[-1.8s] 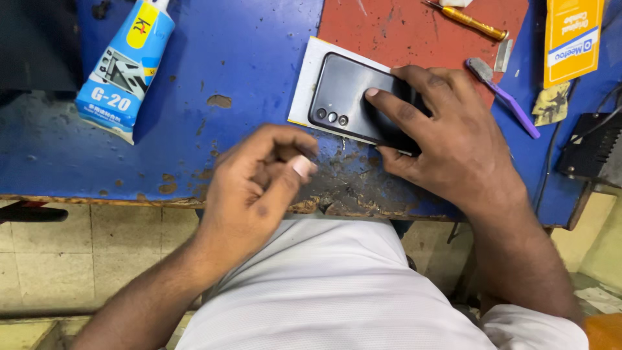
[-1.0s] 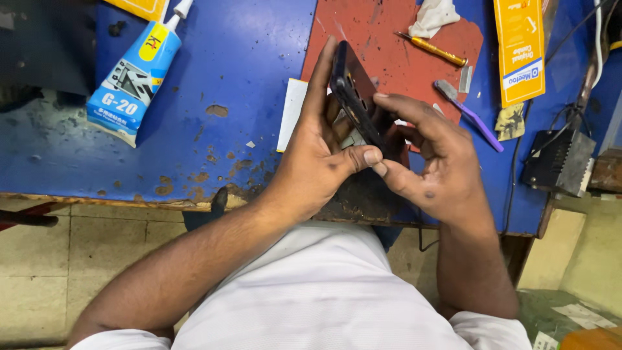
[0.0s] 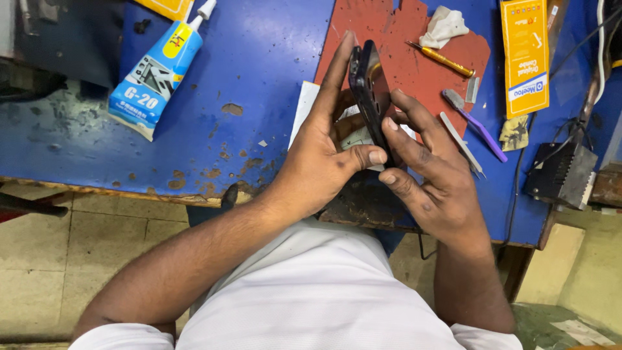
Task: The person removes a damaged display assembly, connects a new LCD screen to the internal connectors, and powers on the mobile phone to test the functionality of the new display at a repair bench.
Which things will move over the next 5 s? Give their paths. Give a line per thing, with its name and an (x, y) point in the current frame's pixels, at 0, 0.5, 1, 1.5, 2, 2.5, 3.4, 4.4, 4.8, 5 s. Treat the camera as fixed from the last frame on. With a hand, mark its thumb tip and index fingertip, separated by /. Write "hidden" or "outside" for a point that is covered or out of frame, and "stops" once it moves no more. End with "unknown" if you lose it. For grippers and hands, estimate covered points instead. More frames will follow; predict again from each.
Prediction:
black smartphone with Crown LCD screen: (374, 102) (375, 109) (387, 139) (343, 114) (342, 115) (332, 112) (344, 212) (345, 219) (348, 228) (349, 228)
black charging cable: (422, 247) (422, 247) (422, 247) (372, 191) (379, 194) (373, 194) hidden (409, 159) stops
left hand: (394, 162)/(343, 40) (383, 163)/(356, 48) (391, 126)/(371, 44) (349, 74)/(362, 45) (336, 69)/(339, 18) (295, 63)/(329, 32) (329, 151)/(371, 138) (353, 205)/(368, 173) (355, 217)/(370, 185) (354, 217)/(368, 187)
right hand: (376, 179)/(385, 125) (368, 188)/(382, 132) (400, 166)/(401, 125) (380, 190)/(375, 166) (362, 195)/(375, 192) (359, 195)/(371, 193) (365, 177)/(370, 163) (379, 203)/(384, 174) (366, 214)/(371, 196) (365, 215)/(370, 202)

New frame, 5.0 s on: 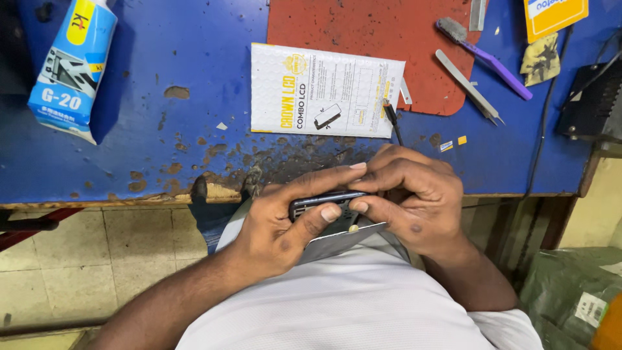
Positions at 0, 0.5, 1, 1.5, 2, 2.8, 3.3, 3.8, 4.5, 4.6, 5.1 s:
black smartphone with Crown LCD screen: (335, 222) (324, 215) (286, 216) (267, 197) (247, 176) (361, 119) (392, 90) (385, 101) (388, 83) (389, 88) (394, 84)
left hand: (337, 212)/(354, 172) (308, 204)/(311, 182) (276, 240)/(272, 197) (250, 211)/(234, 173) (232, 189)/(213, 159) (336, 117)/(329, 97) (338, 163)/(321, 168) (341, 138)/(316, 155) (309, 153)/(301, 173) (301, 147)/(293, 177) (318, 164)/(327, 169)
right hand: (356, 204)/(361, 187) (361, 211)/(356, 179) (324, 216)/(331, 201) (331, 212)/(338, 200) (342, 201)/(344, 189) (404, 129)/(366, 102) (443, 99)/(407, 120) (433, 116)/(397, 123) (439, 74)/(409, 42) (438, 71)/(412, 40) (435, 72)/(421, 49)

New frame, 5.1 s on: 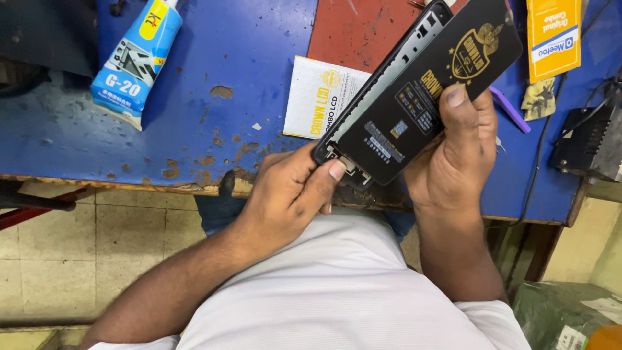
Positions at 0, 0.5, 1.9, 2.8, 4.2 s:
black smartphone with Crown LCD screen: (416, 97) (403, 92) (403, 158) (365, 140) (322, 122)
left hand: (338, 165)/(344, 172) (351, 175)/(351, 134) (299, 169)/(332, 144) (303, 149)/(306, 134) (332, 143)/(328, 117)
right hand: (455, 89)/(442, 69) (420, 108)/(435, 79) (448, 171)/(439, 136) (430, 155)/(439, 131) (367, 160)/(376, 142)

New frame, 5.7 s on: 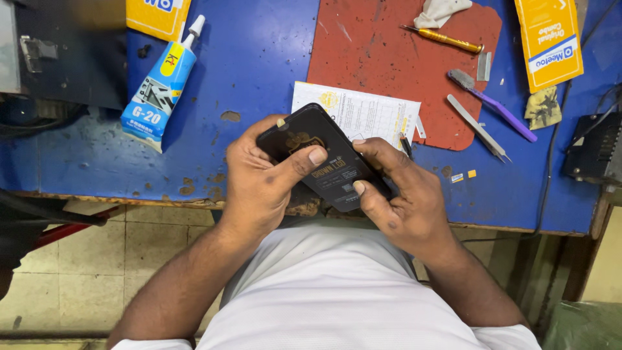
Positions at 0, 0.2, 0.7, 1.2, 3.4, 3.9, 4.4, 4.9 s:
black smartphone with Crown LCD screen: (323, 157) (322, 159) (323, 160) (322, 159) (250, 97) (233, 109) (277, 130) (289, 128)
left hand: (319, 151)/(315, 137) (321, 153)/(315, 137) (322, 153)/(317, 135) (322, 154)/(316, 137) (257, 142)/(245, 121) (274, 162)/(247, 114) (325, 162)/(323, 134) (333, 163)/(325, 133)

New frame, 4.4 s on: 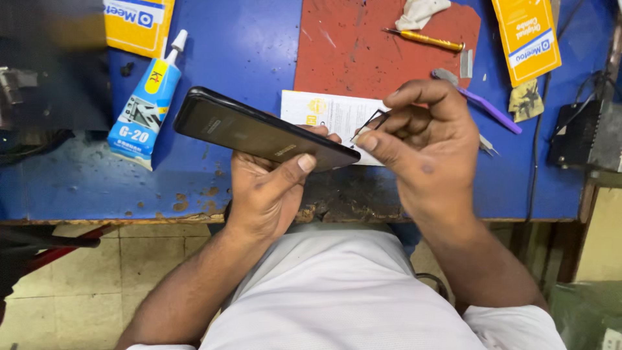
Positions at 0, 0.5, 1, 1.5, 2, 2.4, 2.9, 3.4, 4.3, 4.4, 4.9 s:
black smartphone with Crown LCD screen: (264, 131) (276, 130) (269, 130) (271, 133) (270, 129) (286, 125) (305, 132) (342, 175) (346, 177) (356, 173) (328, 122)
black charging cable: hidden hidden hidden hidden hidden hidden (430, 158) (406, 167) (387, 172) (395, 170) (422, 193)
small black SIM tray: (369, 125) (366, 134) (365, 140) (363, 145) hidden hidden hidden hidden hidden hidden hidden
left hand: (312, 159)/(309, 132) (320, 161)/(311, 132) (317, 159)/(308, 133) (318, 161)/(314, 135) (320, 156)/(316, 134) (331, 161)/(326, 142) (302, 148)/(303, 109) (295, 183)/(318, 161) (298, 182)/(315, 161) (300, 183)/(321, 159) (316, 18)/(327, 29)
right hand: (364, 136)/(393, 106) (363, 147)/(391, 130) (366, 154)/(389, 133) (363, 156)/(390, 145) (355, 162)/(371, 155) (377, 173)/(386, 160) (403, 149)/(406, 136) (445, 163)/(429, 147) (415, 175)/(397, 158) (402, 180)/(393, 147) (375, 149)/(363, 128)

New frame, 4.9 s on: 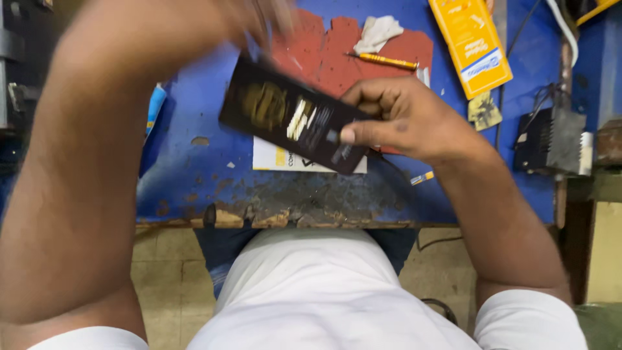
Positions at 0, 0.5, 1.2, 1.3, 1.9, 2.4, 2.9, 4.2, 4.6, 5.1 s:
black smartphone with Crown LCD screen: (296, 115) (335, 25) (341, 42) (340, 44) (328, 56) (329, 63) (311, 74) (352, 34) (328, 7) outside
black charging cable: (394, 175) (350, 167) (350, 167) (350, 167) (350, 167) (350, 167) (350, 167) (350, 167) (350, 167) (370, 130)
left hand: (263, 16)/(278, 26) (324, 36)/outside (328, 52)/(327, 19) (327, 40)/(326, 12) (306, 7)/outside (305, 14)/outside (319, 25)/outside (341, 70)/(341, 38) (325, 38)/(317, 2) (315, 13)/outside
right hand: (343, 136)/(332, 117) (340, 89)/(348, 55) (350, 90)/(352, 66) (350, 94)/(352, 68) (345, 104)/(347, 80) (353, 96)/(347, 81) (338, 110)/(335, 98) (362, 81)/(368, 38) (362, 75)/(366, 27) (351, 87)/(371, 31)

